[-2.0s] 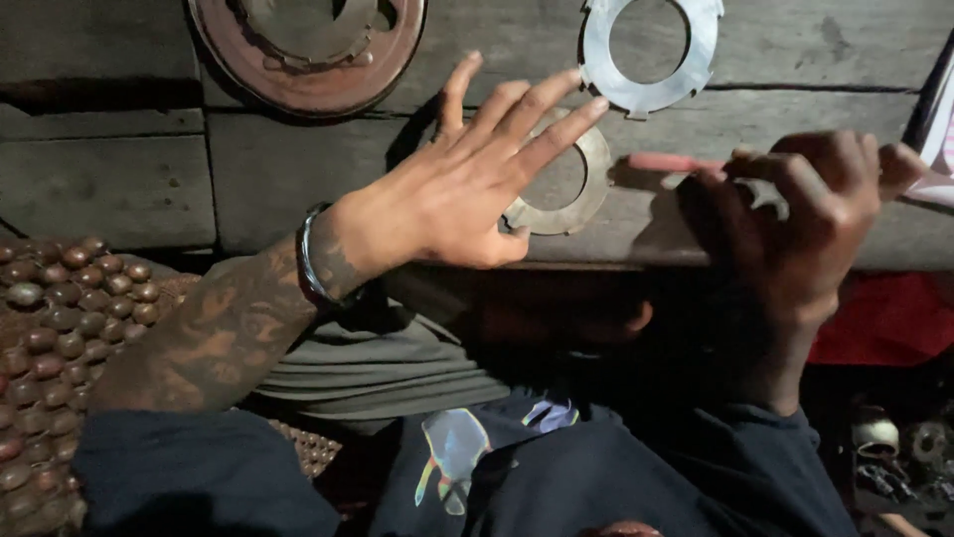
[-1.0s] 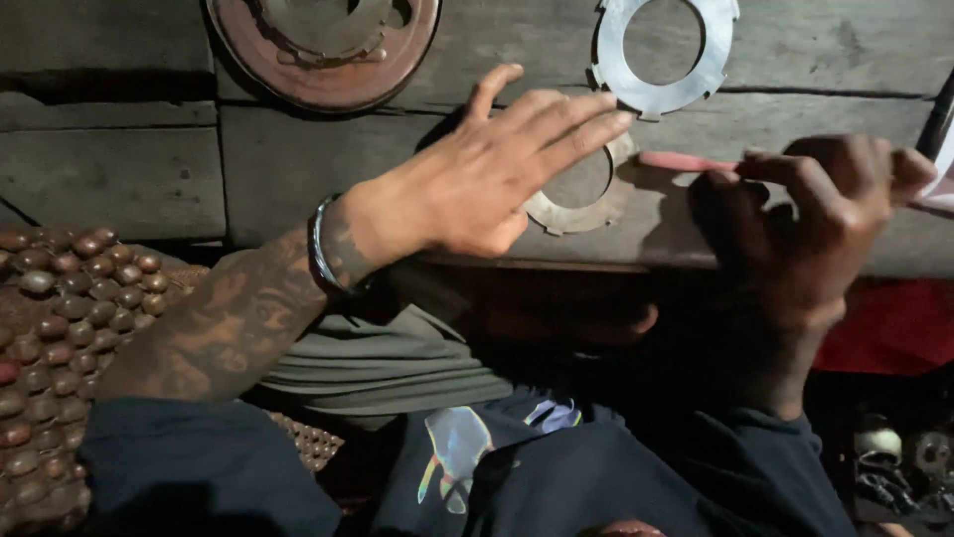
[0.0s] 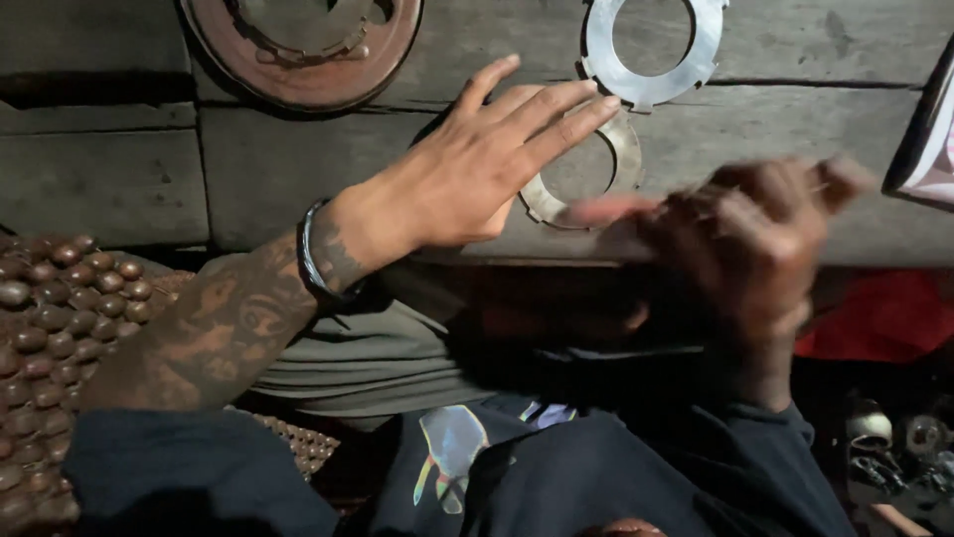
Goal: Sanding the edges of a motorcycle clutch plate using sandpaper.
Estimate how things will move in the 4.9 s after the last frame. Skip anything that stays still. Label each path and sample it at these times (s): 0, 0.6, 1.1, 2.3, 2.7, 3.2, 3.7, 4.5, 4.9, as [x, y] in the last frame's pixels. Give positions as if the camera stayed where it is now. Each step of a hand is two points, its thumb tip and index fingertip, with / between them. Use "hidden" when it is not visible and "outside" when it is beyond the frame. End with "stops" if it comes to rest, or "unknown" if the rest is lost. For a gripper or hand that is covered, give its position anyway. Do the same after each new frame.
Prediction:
dull tarnished clutch plate: [577, 166] [572, 163] [562, 167] [567, 165] [560, 167] [549, 171] [540, 173] [557, 214] [552, 221]
small pink brush: [629, 207] [620, 207] [643, 192] [683, 160] [645, 187] [611, 225] [670, 180] [678, 176] [678, 176]
left hand: [502, 166]/[609, 101] [533, 217]/[601, 99] [495, 202]/[605, 109] [512, 225]/[595, 108] [517, 224]/[596, 115] [493, 228]/[609, 130] [500, 230]/[592, 186] [548, 270]/[585, 229] [558, 270]/[581, 236]
right hand: [652, 203]/[683, 200] [633, 199]/[668, 197] [646, 187]/[691, 184] [687, 165]/[735, 153] [655, 189]/[690, 177] [622, 219]/[653, 218] [673, 187]/[710, 167] [679, 182]/[719, 168] [681, 185]/[716, 163]

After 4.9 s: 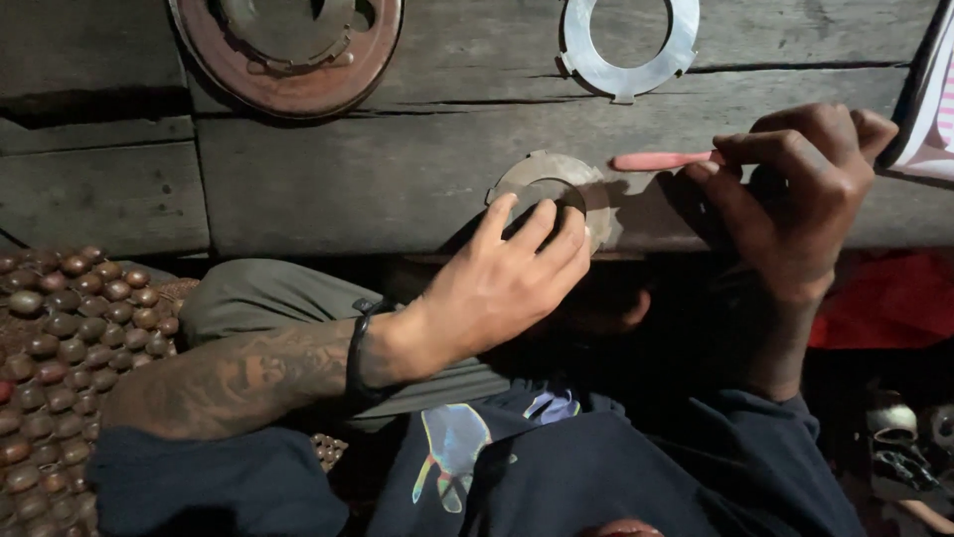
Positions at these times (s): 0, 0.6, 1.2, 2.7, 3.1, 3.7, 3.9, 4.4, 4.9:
dull tarnished clutch plate: [549, 210] [476, 88] [474, 108] [473, 115] [478, 93] [519, 165] [515, 172] [541, 178] [557, 170]
small pink brush: [677, 160] [699, 159] [676, 177] [665, 164] [678, 156] [677, 148] [680, 149] [684, 147] [615, 218]
left hand: [557, 259]/[578, 223] [424, 65]/[439, 27] [426, 84]/[426, 59] [431, 90]/[408, 75] [460, 92]/[464, 76] [520, 211]/[532, 202] [518, 213]/[460, 123] [553, 245]/[520, 130] [532, 231]/[556, 123]
right hand: [680, 168]/[716, 143] [699, 171]/[737, 154] [689, 180]/[726, 159] [678, 163]/[717, 152] [689, 162]/[727, 151] [687, 149]/[725, 143] [689, 147]/[728, 143] [692, 144]/[734, 140] [637, 210]/[655, 185]

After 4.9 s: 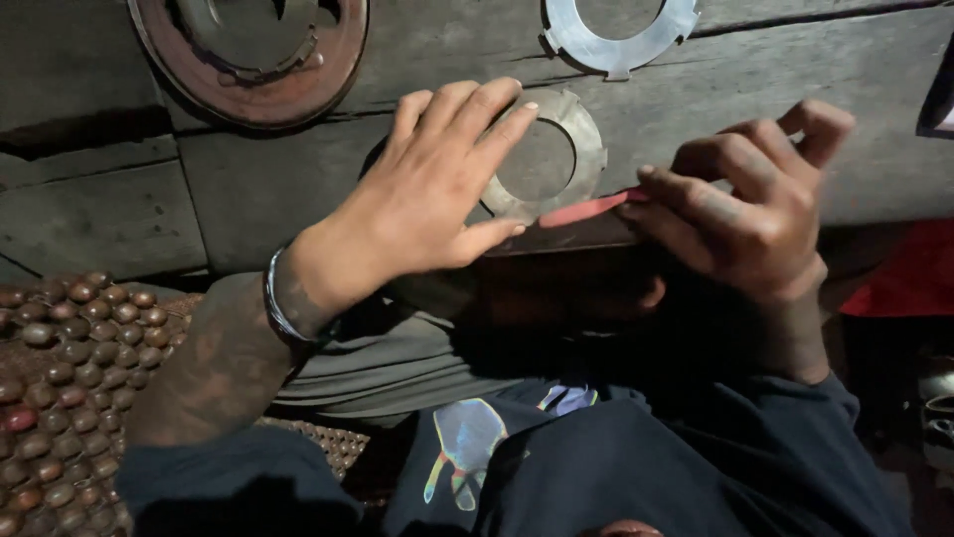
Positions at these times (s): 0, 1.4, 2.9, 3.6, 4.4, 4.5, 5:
dull tarnished clutch plate: [537, 158] [527, 166] [524, 161] [523, 171] stops
small pink brush: [604, 204] [587, 220] [662, 123] [650, 146] [581, 216] [611, 181] [640, 147]
left hand: [516, 224]/[530, 108] [465, 215]/[541, 123] [512, 228]/[533, 109] [480, 232]/[546, 116] [461, 217]/[550, 121] [460, 214]/[548, 115] [528, 233]/[535, 104]
right hand: [627, 194]/[644, 166] [615, 199]/[644, 188] [662, 138]/[698, 125] [661, 148]/[699, 130] [611, 191]/[637, 186] [634, 167]/[663, 154] [644, 153]/[676, 142]

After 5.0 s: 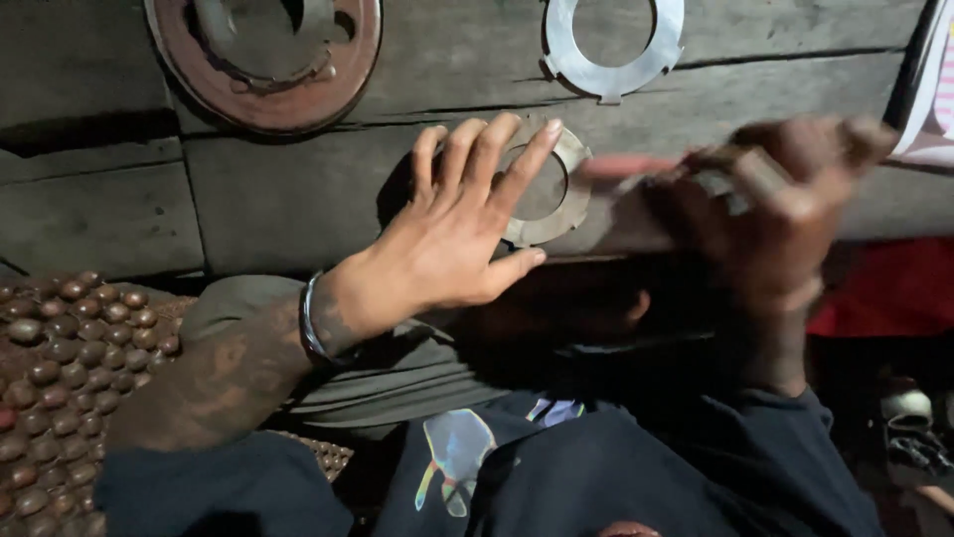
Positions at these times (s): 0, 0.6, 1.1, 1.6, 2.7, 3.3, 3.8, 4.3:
small pink brush: [644, 166] [658, 148] [582, 226] [625, 189] [655, 154] [641, 166] [623, 194] [649, 163]
left hand: [533, 246]/[547, 122] [513, 243]/[551, 121] [493, 242]/[555, 125] [470, 231]/[545, 111] [531, 245]/[539, 108] [527, 246]/[548, 118] [512, 246]/[559, 134] [510, 250]/[554, 134]
right hand: [648, 172]/[680, 162] [658, 165]/[694, 154] [610, 210]/[636, 204] [643, 194]/[666, 180] [657, 163]/[690, 144] [654, 175]/[681, 160] [633, 190]/[662, 178] [656, 177]/[686, 155]

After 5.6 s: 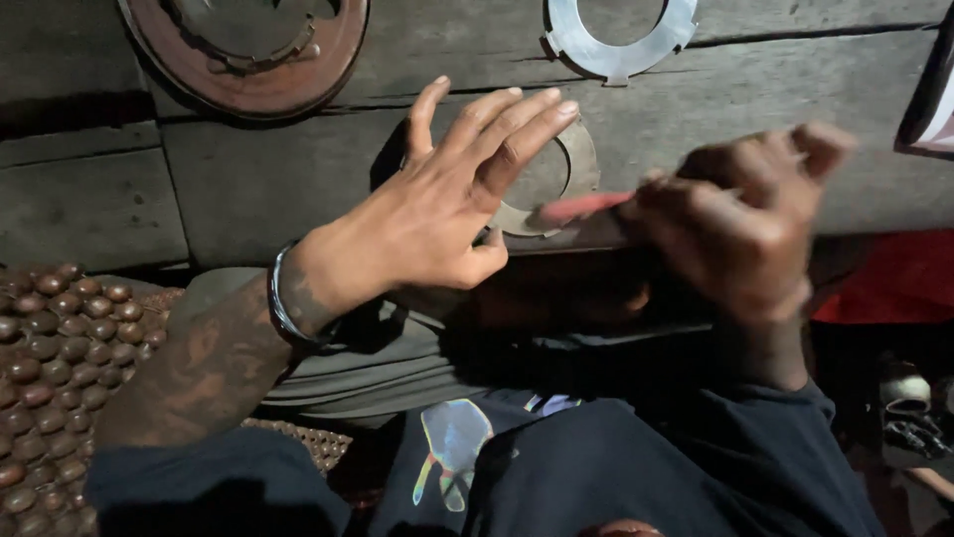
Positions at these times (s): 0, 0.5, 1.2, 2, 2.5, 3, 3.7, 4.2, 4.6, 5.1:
small pink brush: [601, 201] [654, 149] [652, 153] [604, 199] [638, 168] [636, 159] [655, 138] [584, 219] [593, 216] [653, 155]
left hand: [479, 235]/[564, 117] [471, 224]/[568, 112] [536, 242]/[547, 101] [536, 234]/[549, 109] [515, 235]/[557, 117] [512, 236]/[559, 123] [500, 244]/[561, 126] [492, 236]/[573, 140] [479, 237]/[553, 115] [470, 223]/[562, 127]
right hand: [632, 188]/[660, 180] [657, 163]/[694, 146] [662, 162]/[689, 150] [631, 182]/[663, 171] [639, 173]/[675, 162] [651, 165]/[681, 146] [658, 154]/[692, 140] [615, 202]/[639, 187] [619, 201]/[647, 182] [662, 157]/[687, 149]

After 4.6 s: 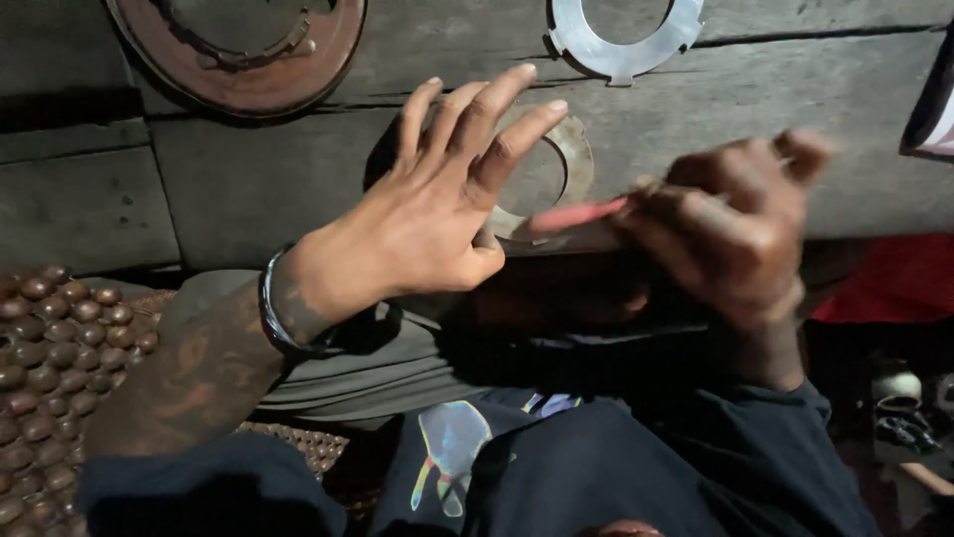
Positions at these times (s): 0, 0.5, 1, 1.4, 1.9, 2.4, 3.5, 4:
dull tarnished clutch plate: [528, 176] [527, 174] [530, 174] [527, 170] [526, 171] [545, 158] [531, 154] [516, 122]
small pink brush: [593, 212] [656, 149] [601, 196] [651, 142] [599, 192] [649, 162] [643, 157] [635, 138]
left hand: [477, 232]/[556, 107] [468, 219]/[566, 120] [504, 237]/[560, 112] [519, 237]/[561, 113] [492, 239]/[568, 120] [490, 225]/[569, 84] [487, 202]/[549, 83] [512, 141]/[545, 46]
right hand: [620, 196]/[649, 178] [665, 152]/[691, 143] [625, 178]/[670, 179] [658, 156]/[688, 137] [626, 184]/[648, 165] [677, 174]/[693, 144] [676, 158]/[704, 157] [653, 151]/[688, 142]

